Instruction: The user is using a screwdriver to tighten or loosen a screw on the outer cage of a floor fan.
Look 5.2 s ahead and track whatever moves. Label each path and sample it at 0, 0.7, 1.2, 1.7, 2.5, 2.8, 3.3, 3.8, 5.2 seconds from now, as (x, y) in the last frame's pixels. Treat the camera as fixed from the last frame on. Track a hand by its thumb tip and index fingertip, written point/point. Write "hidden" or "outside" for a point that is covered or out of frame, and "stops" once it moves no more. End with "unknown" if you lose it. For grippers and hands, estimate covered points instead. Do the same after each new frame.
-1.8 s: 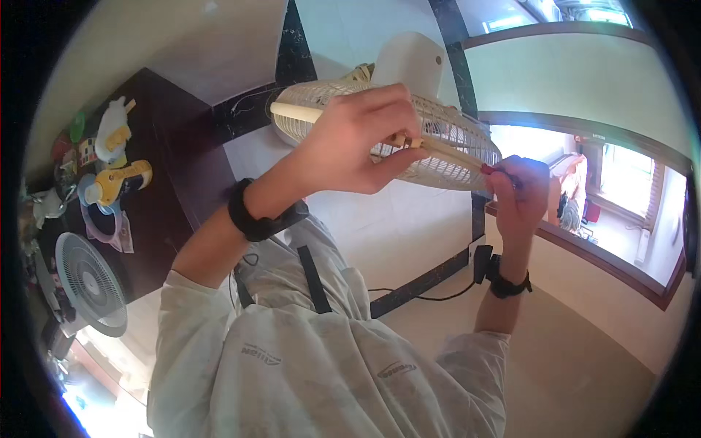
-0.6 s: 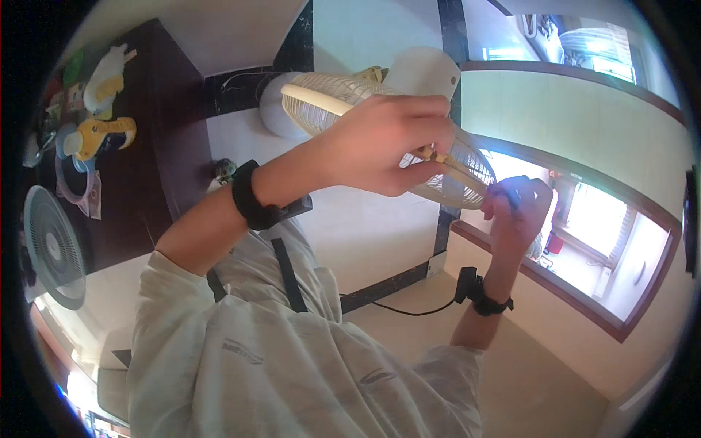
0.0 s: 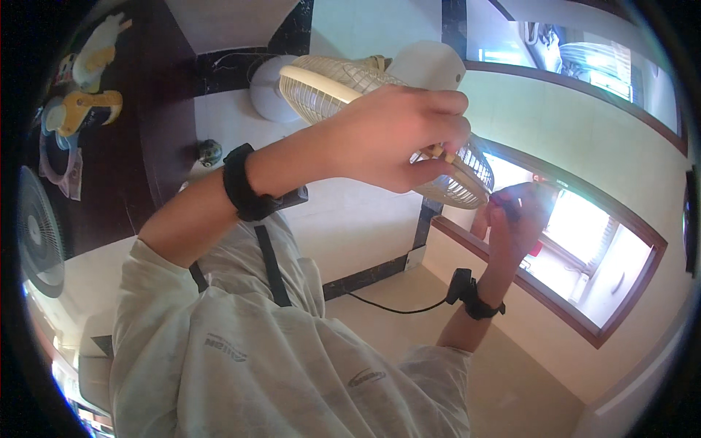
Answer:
screwdriver with red and clear handle: (494, 198) (492, 192) (494, 197) (497, 200) (500, 199) (502, 201) (504, 210) (514, 207) (490, 201)
left hand: (440, 167)/(443, 147) (414, 160)/(423, 145) (427, 165)/(437, 146) (429, 158)/(439, 139) (428, 162)/(434, 141) (436, 161)/(449, 142) (448, 181)/(466, 152) (459, 175)/(464, 153) (442, 162)/(447, 137)
right hand: (497, 205)/(519, 195) (492, 190)/(510, 185) (500, 195)/(521, 200) (497, 209)/(521, 209) (502, 207)/(528, 206) (509, 212)/(522, 212) (512, 223)/(520, 213) (532, 231)/(538, 220) (488, 214)/(503, 205)

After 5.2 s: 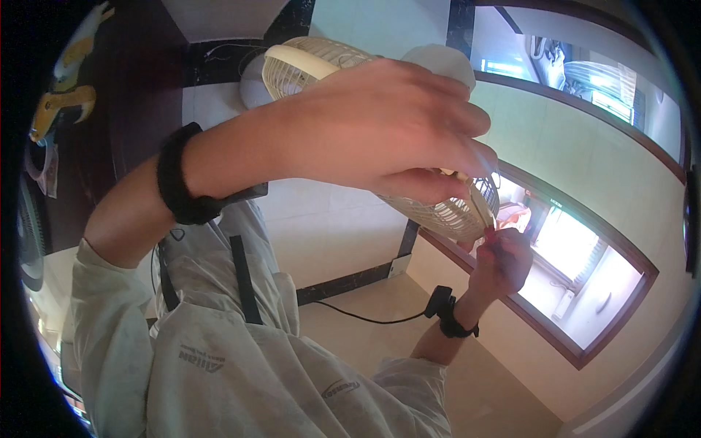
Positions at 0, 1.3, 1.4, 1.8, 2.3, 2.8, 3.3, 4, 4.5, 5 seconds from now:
screwdriver with red and clear handle: (490, 233) (493, 217) (490, 218) (491, 220) (491, 217) (493, 218) (482, 221) (466, 210) (464, 228) (471, 238)
left hand: (443, 191)/(452, 162) (436, 181)/(440, 152) (435, 180)/(438, 153) (436, 180)/(441, 152) (439, 173)/(441, 147) (430, 177)/(441, 146) (420, 185)/(428, 164) (369, 192)/(403, 167) (384, 199)/(430, 194) (426, 205)/(453, 202)
right hand: (487, 248)/(503, 238) (490, 231)/(507, 220) (485, 231)/(504, 221) (510, 237)/(508, 226) (504, 240)/(501, 222) (516, 230)/(493, 216) (500, 241)/(494, 219) (475, 217)/(481, 211) (464, 237)/(486, 229) (485, 255)/(490, 238)

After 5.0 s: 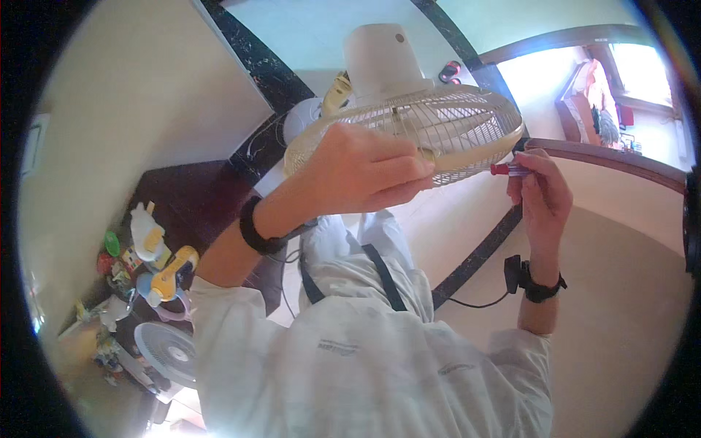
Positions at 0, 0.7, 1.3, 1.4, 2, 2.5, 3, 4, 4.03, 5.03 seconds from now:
screwdriver with red and clear handle: (499, 170) (509, 158) (511, 165) (512, 163) (514, 150) (516, 153) (522, 165) (520, 156) (519, 154) (515, 167)
right hand: (523, 176)/(518, 157) (537, 149)/(530, 138) (546, 154)/(528, 156) (545, 150)/(527, 157) (543, 155)/(538, 126) (542, 151)/(537, 136) (555, 158)/(550, 144) (551, 147)/(533, 139) (549, 145)/(533, 135) (542, 169)/(540, 148)

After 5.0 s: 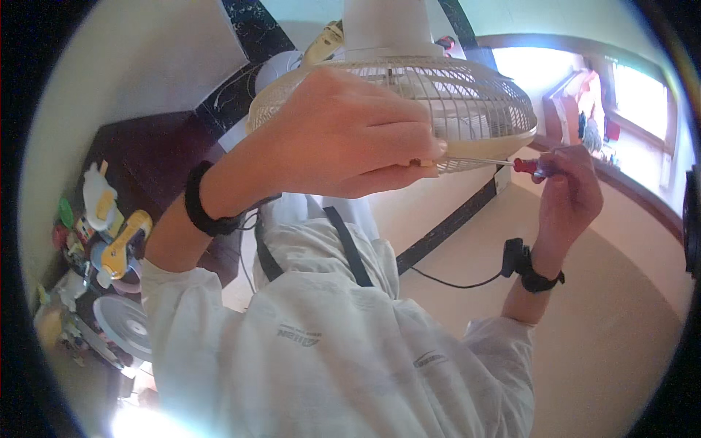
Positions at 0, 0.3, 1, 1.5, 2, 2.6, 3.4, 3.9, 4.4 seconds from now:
screwdriver with red and clear handle: (522, 165) (505, 158) (487, 283) hidden hidden hidden hidden hidden (475, 229)
left hand: (420, 174)/(432, 154) (406, 167)/(433, 153) (319, 214)/(372, 182) (325, 168)/(359, 179) (341, 166)/(392, 182) (356, 156)/(390, 165) (350, 148)/(381, 164) (376, 169)/(401, 176) (377, 193)/(394, 201)
right hand: (552, 175)/(552, 152) (552, 154)/(539, 134) (539, 293)/(525, 274) (360, 209)/(396, 193) (373, 194)/(401, 190) (372, 190)/(392, 184) (379, 185)/(432, 161) (404, 189)/(434, 171) (455, 246)/(479, 191)

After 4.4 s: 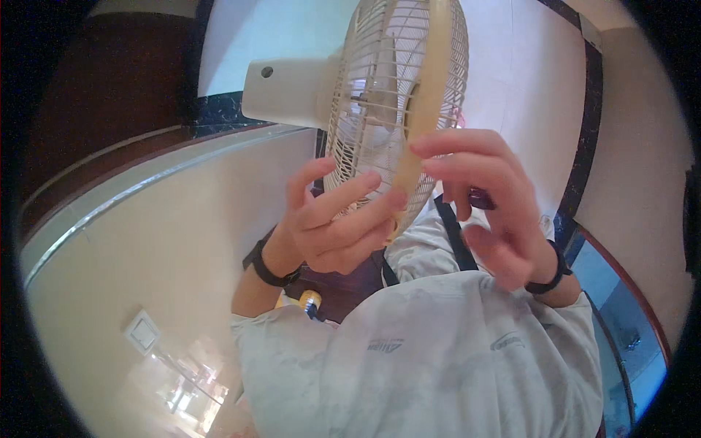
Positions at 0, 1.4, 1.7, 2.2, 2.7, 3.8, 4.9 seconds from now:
screwdriver with red and clear handle: (478, 198) (479, 181) (475, 171) (478, 167) (473, 163) (462, 159) (442, 124)
left hand: (378, 218)/(381, 224) (372, 231)/(377, 235) (377, 227)/(379, 234) (385, 226)/(382, 236) (387, 228)/(386, 235) (381, 222)/(378, 233) (378, 213)/(381, 206)
right hand: (472, 229)/(435, 159) (537, 214)/(551, 124) (538, 195)/(534, 101) (546, 189)/(532, 93) (537, 173)/(519, 81) (523, 166)/(489, 85) (459, 74)/(446, 69)

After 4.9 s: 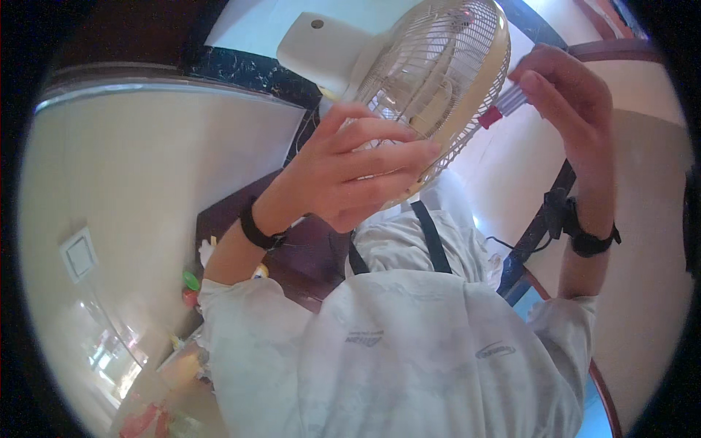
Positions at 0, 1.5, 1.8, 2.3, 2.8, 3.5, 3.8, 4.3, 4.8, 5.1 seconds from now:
screwdriver with red and clear handle: (490, 117) (506, 121) (509, 125) (506, 115) (513, 124) (504, 119) (499, 121) (476, 128) (470, 122) (512, 115)
left hand: (394, 184)/(401, 176) (395, 192)/(401, 183) (396, 195)/(400, 187) (397, 192)/(404, 187) (394, 192)/(402, 187) (392, 200)/(399, 189) (383, 202)/(393, 184) (369, 196)/(385, 185) (374, 189)/(393, 178) (372, 182)/(388, 174)
right hand: (520, 84)/(507, 78) (540, 83)/(533, 82) (538, 86)/(548, 94) (564, 88)/(533, 65) (542, 84)/(544, 92) (548, 93)/(525, 60) (527, 75)/(519, 78) (498, 79)/(503, 99) (500, 82)/(494, 86) (557, 95)/(534, 92)

